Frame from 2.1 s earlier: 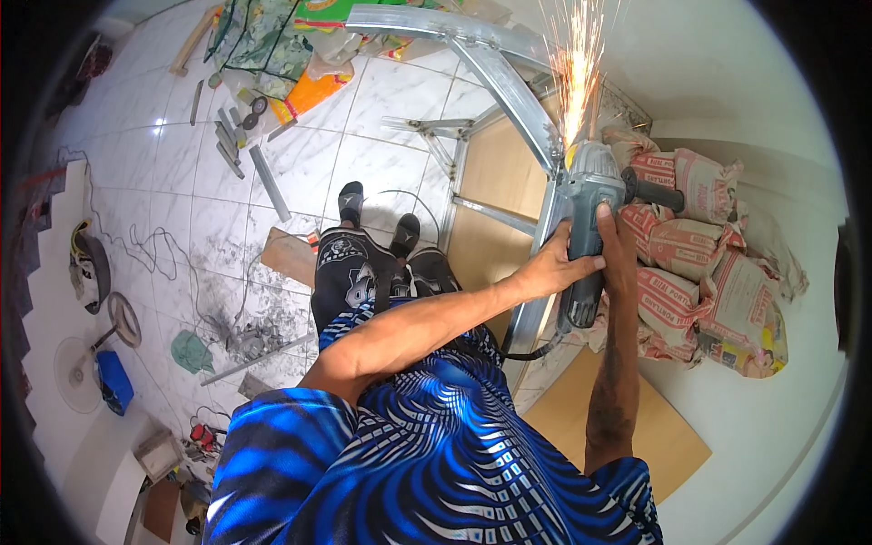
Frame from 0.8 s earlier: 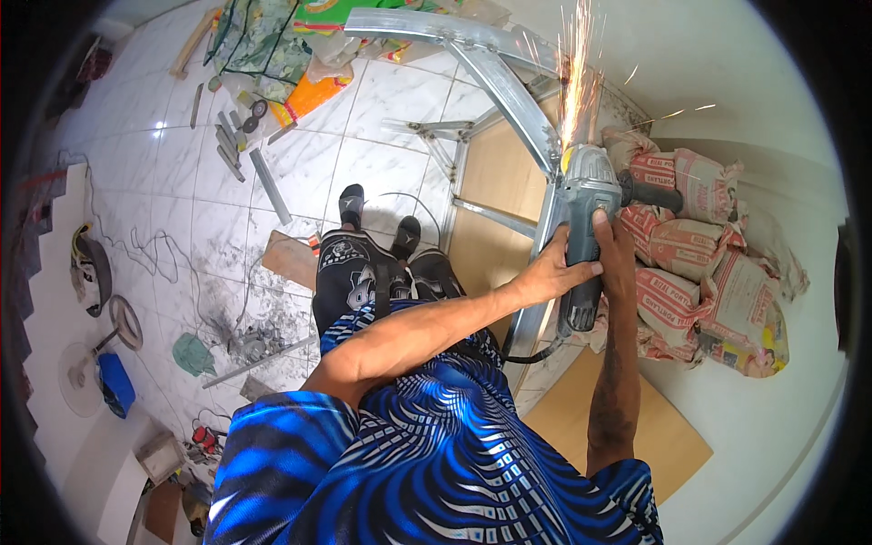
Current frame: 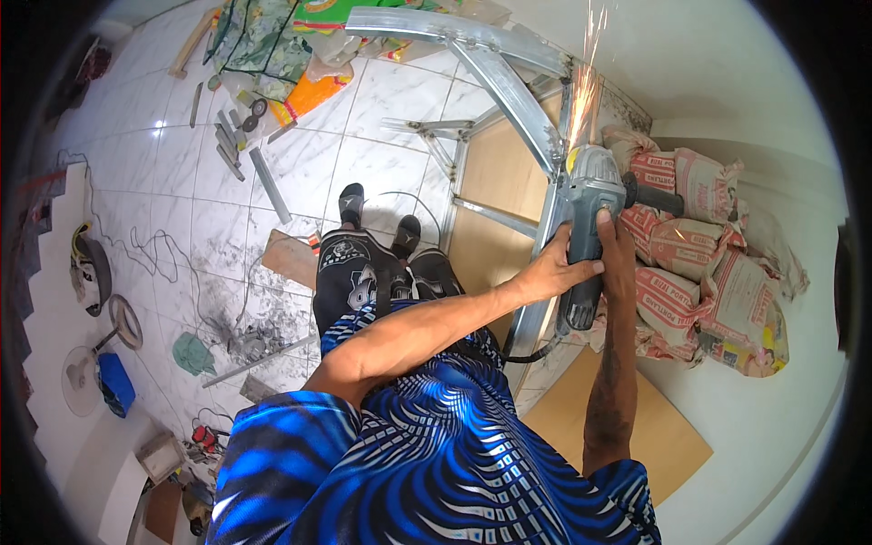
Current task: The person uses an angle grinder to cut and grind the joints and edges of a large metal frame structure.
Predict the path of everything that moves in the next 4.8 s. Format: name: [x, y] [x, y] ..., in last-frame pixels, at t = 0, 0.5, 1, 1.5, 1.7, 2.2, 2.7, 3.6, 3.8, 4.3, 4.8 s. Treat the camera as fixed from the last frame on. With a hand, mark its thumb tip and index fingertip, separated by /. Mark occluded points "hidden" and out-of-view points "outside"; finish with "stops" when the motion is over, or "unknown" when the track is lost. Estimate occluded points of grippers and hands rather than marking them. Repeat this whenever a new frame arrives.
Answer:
gray angle grinder: [590, 225] [588, 226] [586, 226] [584, 226] [606, 229] [600, 197] outside outside outside outside [599, 57]
left hand: [599, 268]/[585, 228] [596, 270]/[584, 229] [598, 268]/[584, 227] [599, 267]/[586, 226] [612, 278]/[592, 219] [547, 312]/[546, 243] [283, 68]/[294, 29] outside outside outside outside/[603, 31]
right hand: [602, 211]/[590, 218] [599, 212]/[589, 221] [600, 209]/[588, 218] [603, 210]/[587, 216] [632, 222]/[603, 219] [616, 212]/[579, 195] [278, 42]/[325, 23] unknown

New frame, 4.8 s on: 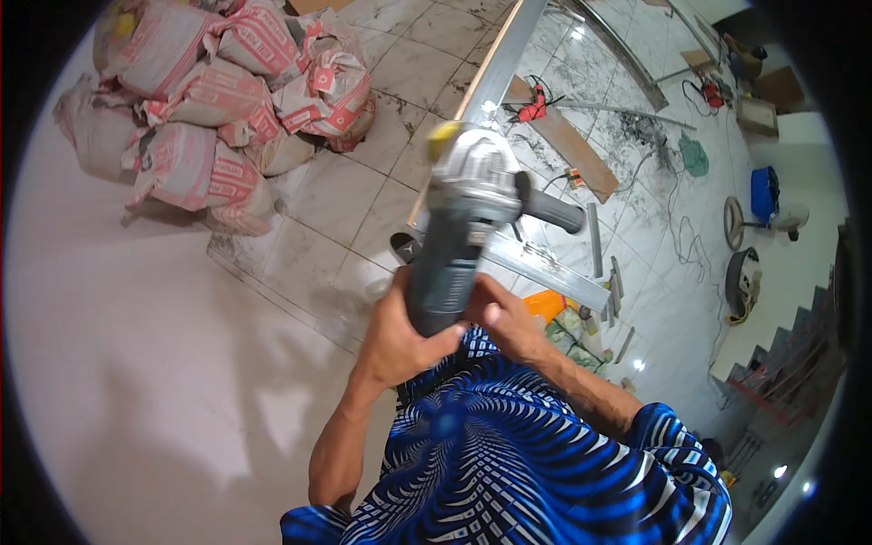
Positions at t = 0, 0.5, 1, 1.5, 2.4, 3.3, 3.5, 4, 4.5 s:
gray angle grinder: [459, 234] [533, 225] [475, 303] [427, 321] [447, 188] [439, 194] stops
left hand: [457, 328]/[433, 275] [445, 244]/[447, 217] [454, 154]/[492, 143] [459, 143]/[493, 134] [340, 205]/[373, 207] [384, 191]/[371, 217] [384, 194]/[373, 220] stops
right hand: [484, 311]/[453, 279] [520, 238]/[489, 215] [456, 302]/[460, 275] [392, 298]/[421, 288] [449, 186]/[434, 172] [450, 188]/[425, 195] [454, 183]/[427, 192] stops

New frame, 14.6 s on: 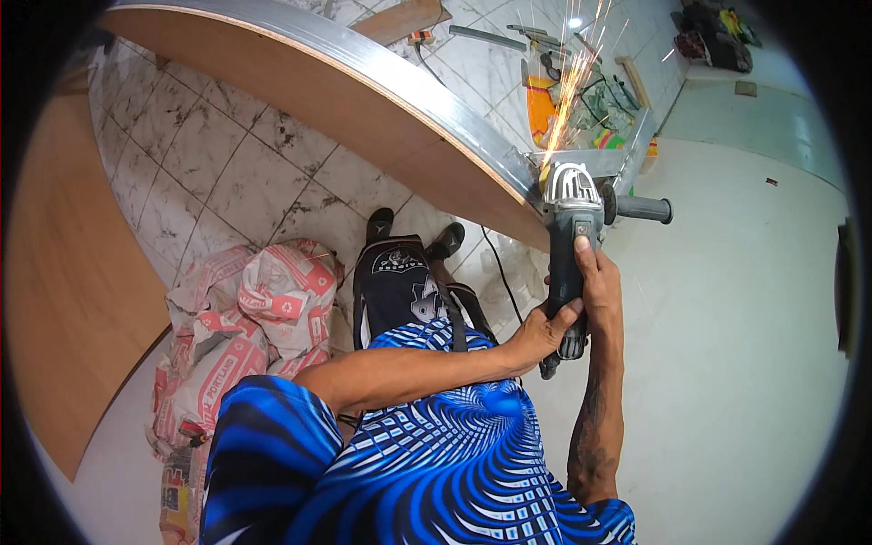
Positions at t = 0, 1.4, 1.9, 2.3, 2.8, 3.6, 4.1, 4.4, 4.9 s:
gray angle grinder: [572, 244] [612, 287] [626, 319] [631, 318] [631, 317] [630, 318] [630, 315] [626, 312] [624, 304]
left hand: [577, 306]/[583, 302] [483, 258]/[484, 219] [504, 210]/[527, 170] [480, 191]/[481, 135] [486, 228]/[504, 190] [528, 263]/[548, 220] [524, 250]/[542, 214] [519, 249]/[538, 219] [518, 242]/[535, 220]
right hand: [580, 237]/[564, 258] [644, 289]/[603, 275] [650, 324]/[618, 307] [656, 326]/[625, 306] [656, 322]/[626, 304] [655, 324]/[625, 303] [654, 320]/[622, 301] [650, 316]/[619, 297] [644, 310]/[613, 295]

